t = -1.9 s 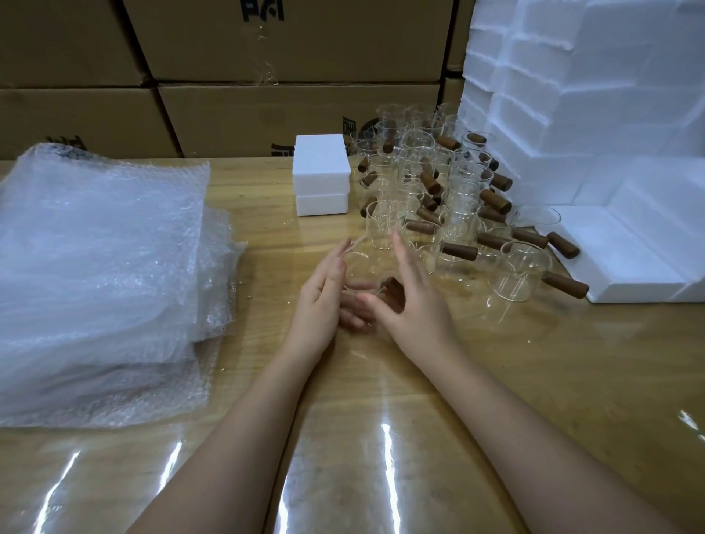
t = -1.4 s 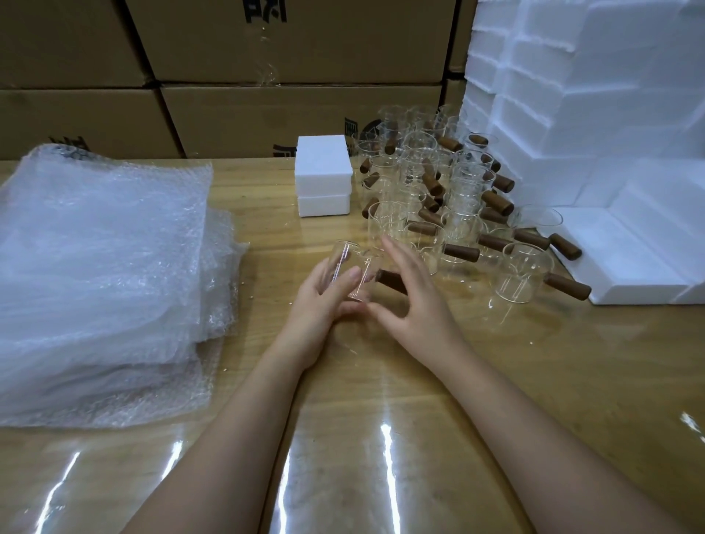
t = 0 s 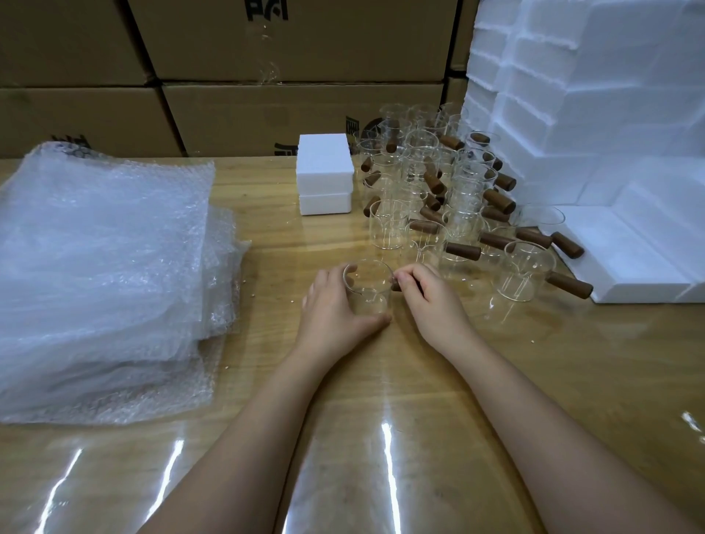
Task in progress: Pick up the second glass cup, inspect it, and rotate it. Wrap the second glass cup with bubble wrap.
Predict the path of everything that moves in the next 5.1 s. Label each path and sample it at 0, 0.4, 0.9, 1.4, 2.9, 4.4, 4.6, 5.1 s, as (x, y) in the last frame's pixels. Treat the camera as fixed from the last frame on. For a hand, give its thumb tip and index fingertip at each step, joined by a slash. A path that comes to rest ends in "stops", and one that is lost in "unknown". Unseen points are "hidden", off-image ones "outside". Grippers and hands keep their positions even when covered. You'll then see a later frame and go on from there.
bubble wrap pouch: (126, 219) (126, 219) (125, 204) (350, 150) (366, 225) (372, 199) (360, 171) (317, 204)
left hand: (388, 313)/(354, 262) (374, 276)/(333, 241) (175, 228)/(164, 234) (330, 195)/(329, 200) (267, 184)/(284, 184) (302, 181)/(294, 164) (279, 153)/(283, 154) (274, 146)/(265, 146)
right hand: (401, 275)/(389, 282) (403, 271)/(392, 269) (399, 269)/(390, 257) (415, 260)/(402, 249) (437, 189)/(422, 200) (438, 176)/(444, 201) (441, 168)/(457, 182) (400, 247)/(388, 239)

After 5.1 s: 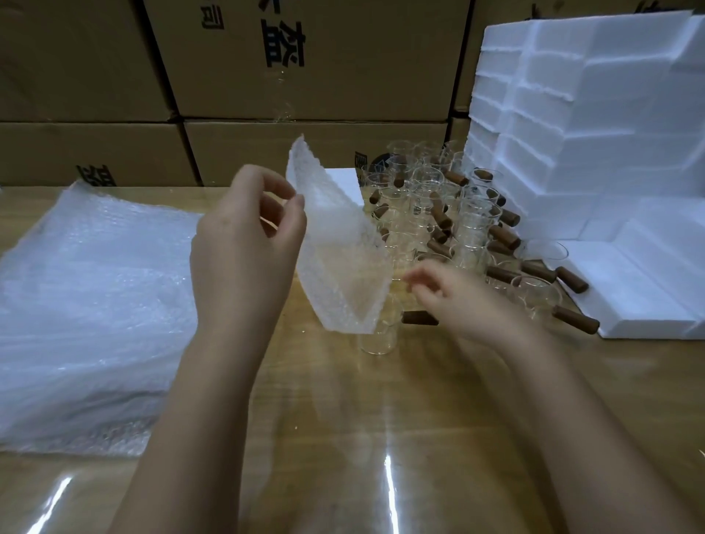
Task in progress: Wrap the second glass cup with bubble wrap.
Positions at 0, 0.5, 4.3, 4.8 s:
glass cup with wooden handle: (378, 333) (414, 307) (387, 286) (366, 297)
bubble wrap pouch: (339, 248) (348, 291) (429, 297) (408, 289)
left hand: (299, 193)/(291, 193) (332, 227)/(334, 231) (379, 245)/(392, 244) unknown
right hand: (410, 281)/(398, 273) (430, 302)/(440, 315) unknown

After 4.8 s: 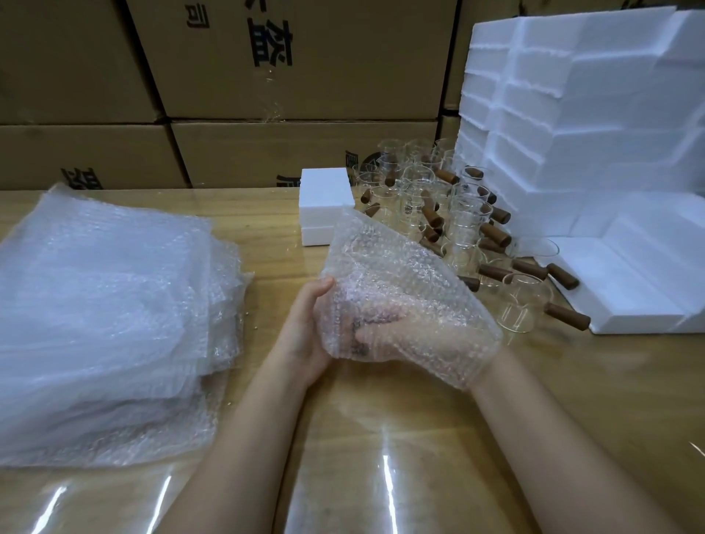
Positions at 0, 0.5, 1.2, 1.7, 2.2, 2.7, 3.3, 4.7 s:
glass cup with wooden handle: (355, 298) (340, 307) (343, 306) (352, 306) (367, 326) (364, 324) (360, 325) (369, 317)
bubble wrap pouch: (399, 289) (382, 283) (354, 268) (376, 275) (394, 286) (378, 293) (370, 303) (369, 311)

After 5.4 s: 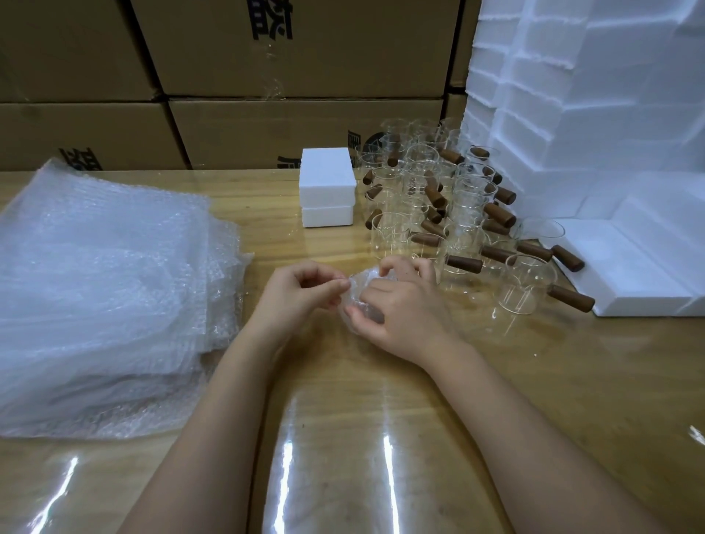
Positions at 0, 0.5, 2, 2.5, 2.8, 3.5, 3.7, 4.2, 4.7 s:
bubble wrap pouch: (363, 297) (374, 298) (362, 294) (350, 297) (372, 279) (374, 276) (371, 278) (364, 301) (370, 288)
left hand: (349, 286)/(347, 286) (385, 307)/(359, 300) (364, 331)/(356, 299) (367, 330)/(361, 291) (369, 324)/(363, 265) (371, 317)/(361, 269) (369, 314)/(361, 268) (383, 317)/(360, 273) (370, 320)/(359, 269)
right hand: (351, 303)/(366, 309) (400, 276)/(385, 265) (348, 313)/(364, 316) (339, 298)/(345, 288) (342, 302)/(348, 299) (347, 291)/(350, 291) (345, 296)/(347, 292) (365, 272)/(375, 287) (352, 305)/(375, 315)

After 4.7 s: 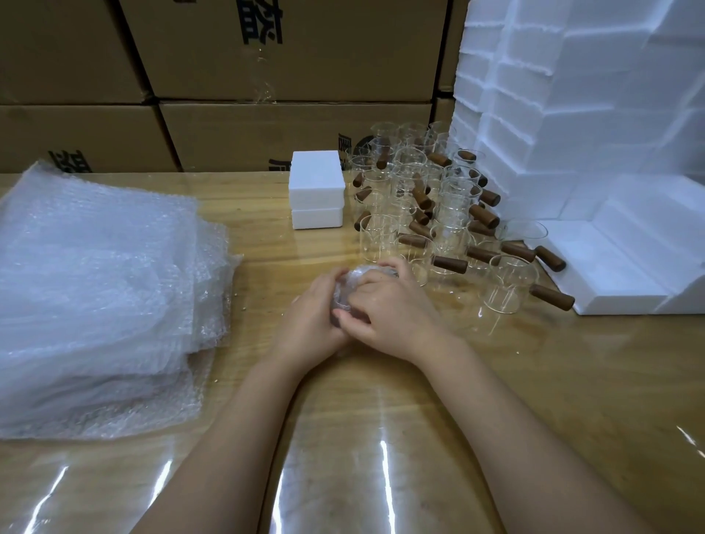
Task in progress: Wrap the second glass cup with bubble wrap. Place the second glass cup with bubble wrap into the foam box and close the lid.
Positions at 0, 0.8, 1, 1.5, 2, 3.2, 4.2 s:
glass cup with wooden handle: (355, 297) (358, 298) (359, 296) (356, 296) (317, 196) (324, 263) (310, 290)
bubble wrap pouch: (357, 288) (363, 294) (364, 292) (361, 293) (328, 187) (327, 262) (307, 287)
white foam box base: (662, 215) (662, 215) (662, 215) (703, 199) (456, 191) (352, 318) (329, 328)
left hand: (357, 320)/(346, 270) (370, 318)/(346, 258) (372, 318)/(347, 260) (368, 319)/(343, 262) (332, 227)/(304, 173) (341, 278)/(320, 227) (315, 280)/(321, 238)
right hand: (339, 305)/(362, 315) (571, 170)/(552, 182) (677, 210)/(695, 175) outside (496, 246)/(479, 223) (399, 298)/(390, 283) (321, 283)/(330, 284)

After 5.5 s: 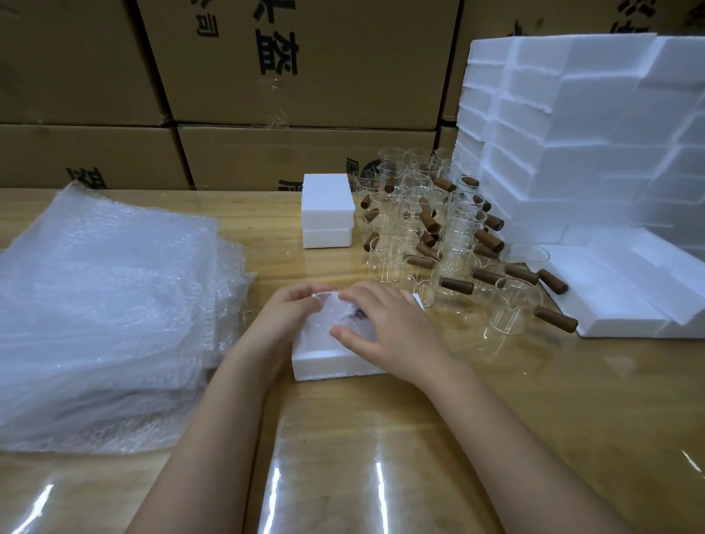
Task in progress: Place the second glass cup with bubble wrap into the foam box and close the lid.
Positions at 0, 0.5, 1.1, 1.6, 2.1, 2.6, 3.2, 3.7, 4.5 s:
glass cup with wooden handle: (334, 319) (334, 321) (338, 321) (339, 323) (351, 319) stops
bubble wrap pouch: (334, 317) (334, 319) (338, 320) (339, 321) (356, 318) stops
white foam box base: (355, 344) (355, 344) (355, 344) (355, 344) (355, 344) (383, 338) stops
white foam box lid: (664, 271) (664, 271) (664, 271) (664, 271) (664, 271) (664, 271) (647, 233) (430, 230) (384, 239)
left hand: (317, 308)/(338, 294) (321, 307)/(339, 293) (328, 306)/(347, 292) (328, 306)/(348, 290) (344, 289)/(351, 281) (323, 290)/(344, 289) (321, 289)/(344, 289) (327, 274)/(341, 269) (313, 234)/(311, 261)
right hand: (333, 327)/(338, 296) (316, 335)/(339, 315) (315, 336)/(335, 317) (311, 341)/(334, 311) (346, 307)/(344, 303) (643, 219)/(638, 210) (659, 274)/(663, 238) (469, 252)/(454, 234) (436, 264)/(444, 194)

